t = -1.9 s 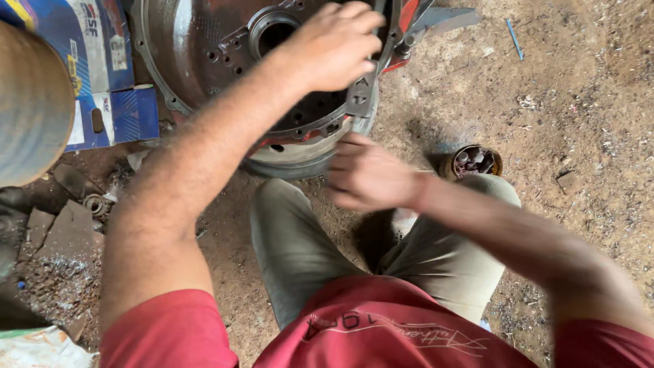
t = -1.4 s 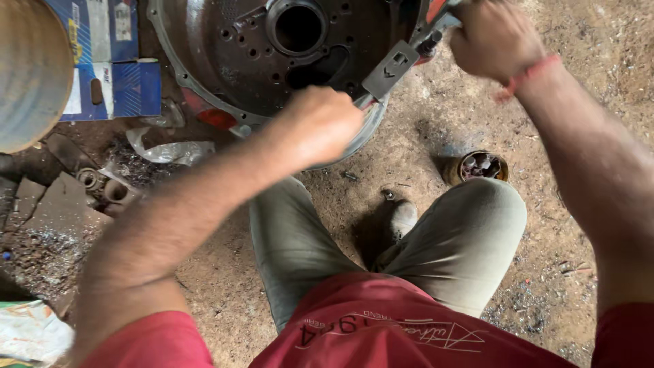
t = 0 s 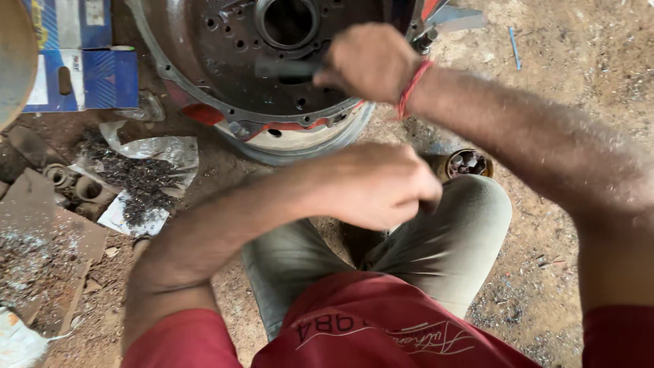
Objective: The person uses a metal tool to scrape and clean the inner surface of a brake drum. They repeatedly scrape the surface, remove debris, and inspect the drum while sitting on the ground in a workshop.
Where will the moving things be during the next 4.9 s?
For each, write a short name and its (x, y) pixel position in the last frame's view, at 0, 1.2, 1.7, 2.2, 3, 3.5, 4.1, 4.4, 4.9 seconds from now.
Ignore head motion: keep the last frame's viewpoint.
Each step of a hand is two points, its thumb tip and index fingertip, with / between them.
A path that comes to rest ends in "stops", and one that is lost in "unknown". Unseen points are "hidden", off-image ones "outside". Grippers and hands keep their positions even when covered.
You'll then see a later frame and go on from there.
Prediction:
metal tap wrench with tap: (376, 82) (375, 71) (385, 75) (388, 61) (382, 70) (386, 71) (376, 83) (380, 73) (372, 68)
left hand: (406, 196)/(424, 203) (380, 55)/(411, 29) (390, 112)/(366, 106) (390, 29)/(405, 22) (369, 82)/(389, 82) (338, 67)/(349, 59) (347, 96)/(364, 81) (351, 63)/(371, 39) (388, 119)/(402, 117)
right hand: (326, 86)/(354, 74) (381, 107)/(374, 108) unknown

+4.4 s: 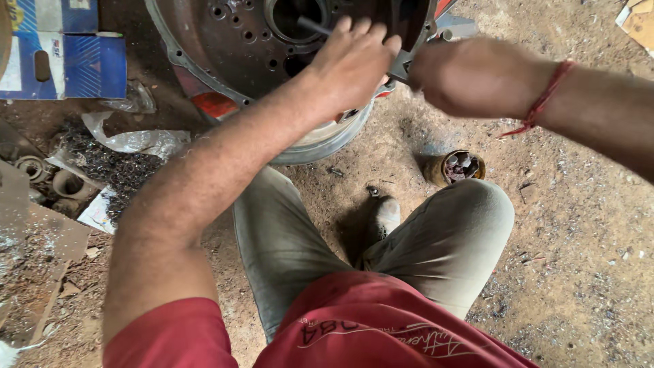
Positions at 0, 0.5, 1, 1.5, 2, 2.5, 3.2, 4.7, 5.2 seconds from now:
left hand: (372, 54)/(394, 31) (413, 110)/(426, 109) (380, 109)/(363, 103) (378, 34)/(400, 30) (403, 24)/(415, 26) (359, 43)/(393, 26) (382, 29)/(382, 32) (360, 42)/(365, 36) (369, 70)/(369, 49)
right hand: (428, 90)/(417, 86) (386, 71)/(379, 51) (423, 74)/(433, 80) (422, 83)/(416, 78) (409, 81)/(400, 60) (433, 64)/(437, 75) (411, 90)/(430, 69) (412, 89)/(423, 51) (423, 13)/(393, 16)

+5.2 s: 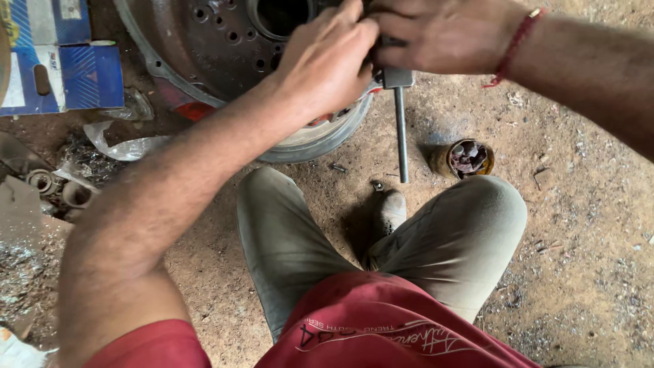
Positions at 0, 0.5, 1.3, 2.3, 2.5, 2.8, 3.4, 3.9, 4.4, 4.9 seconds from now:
metal tap wrench with tap: (396, 63) (393, 45) (419, 142) (378, 170) (379, 180) (379, 207) (372, 206) (379, 204) (369, 146) (312, 125)
dark maroon rag: (467, 160) (467, 160) hidden (490, 143) (421, 115) (392, 73) (460, 111) (492, 151) (461, 172) (468, 162)
left hand: (357, 69)/(356, 46) (357, 54)/(371, 28) (420, 161)/(413, 132) (364, 168)/(363, 163) (362, 179)/(369, 175) (364, 215)/(373, 200) (371, 223)/(377, 206) (391, 217)/(391, 194) (364, 130)/(380, 142) (331, 124)/(330, 113)
right hand: (406, 7)/(375, 11) (383, 84)/(397, 67) (464, 143)/(456, 106) (492, 131)/(497, 120) (418, 97)/(417, 79) (374, 88)/(373, 65) (444, 106)/(447, 99) (494, 151)/(495, 144) (466, 180)/(471, 164) (470, 150)/(471, 140)

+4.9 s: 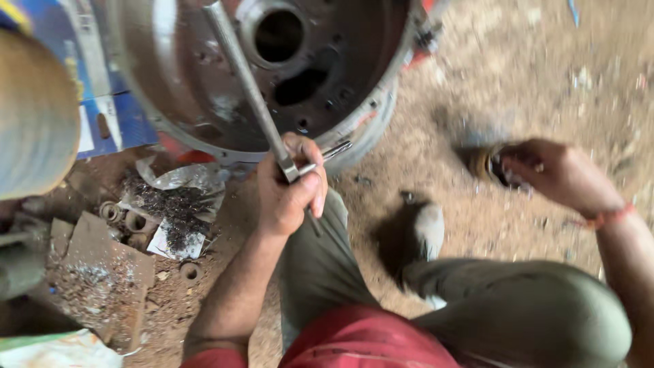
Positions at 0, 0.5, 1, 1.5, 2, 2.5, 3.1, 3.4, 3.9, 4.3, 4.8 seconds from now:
metal tap wrench with tap: (294, 176) (289, 151) (289, 141) (276, 162) (282, 139) (292, 134) (307, 128) (304, 126) (315, 122) (313, 118) (309, 116)
small dark metal stud: (363, 181) (363, 181) (363, 181) (363, 181) (363, 181) (365, 175) (447, 68) (391, 104) (372, 106) (381, 96) hidden
left hand: (312, 175)/(315, 158) (287, 147)/(298, 143) (286, 143)/(293, 142) (269, 152)/(280, 151) (284, 136)/(290, 136) (303, 128)/(307, 133) (322, 125)/(317, 131) (320, 124)/(317, 130) (324, 124)/(328, 124) (321, 119)/(327, 116) (315, 119)/(323, 120)
right hand: (507, 165)/(510, 153) (416, 236)/(396, 221) (425, 205)/(408, 196) (438, 167)/(437, 162) (395, 196)/(395, 190) (369, 175)/(371, 171) (425, 91)/(430, 85) (409, 114)/(398, 99) (385, 106)/(381, 95) (384, 95)/(410, 79) (387, 96)/(410, 82)

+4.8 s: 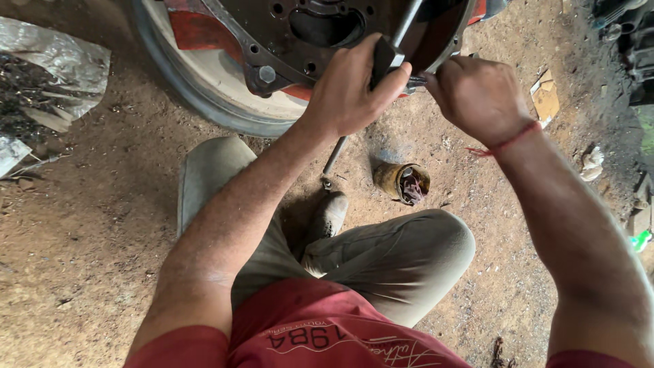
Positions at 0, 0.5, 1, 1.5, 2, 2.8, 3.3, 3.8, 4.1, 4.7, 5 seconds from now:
right hand: (426, 86)/(446, 84) (424, 86)/(446, 85) (424, 88)/(446, 83) (426, 91)/(438, 69) (419, 93)/(448, 96) (425, 88)/(442, 74) (417, 83)/(435, 83) (421, 74)/(430, 98) (423, 93)/(443, 72) (424, 84)/(444, 75) (418, 85)/(436, 84)

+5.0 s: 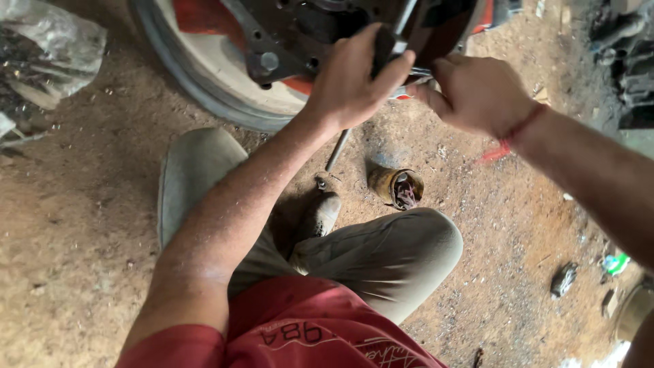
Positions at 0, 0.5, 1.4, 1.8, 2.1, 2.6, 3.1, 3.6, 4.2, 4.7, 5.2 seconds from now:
right hand: (425, 87)/(442, 88) (427, 84)/(452, 79) (428, 87)/(448, 82) (436, 96)/(446, 72) (424, 92)/(450, 90) (420, 80)/(444, 93) (427, 89)/(452, 83) (431, 92)/(448, 74) (447, 89)/(451, 72) (424, 88)/(441, 102) (430, 95)/(450, 77)

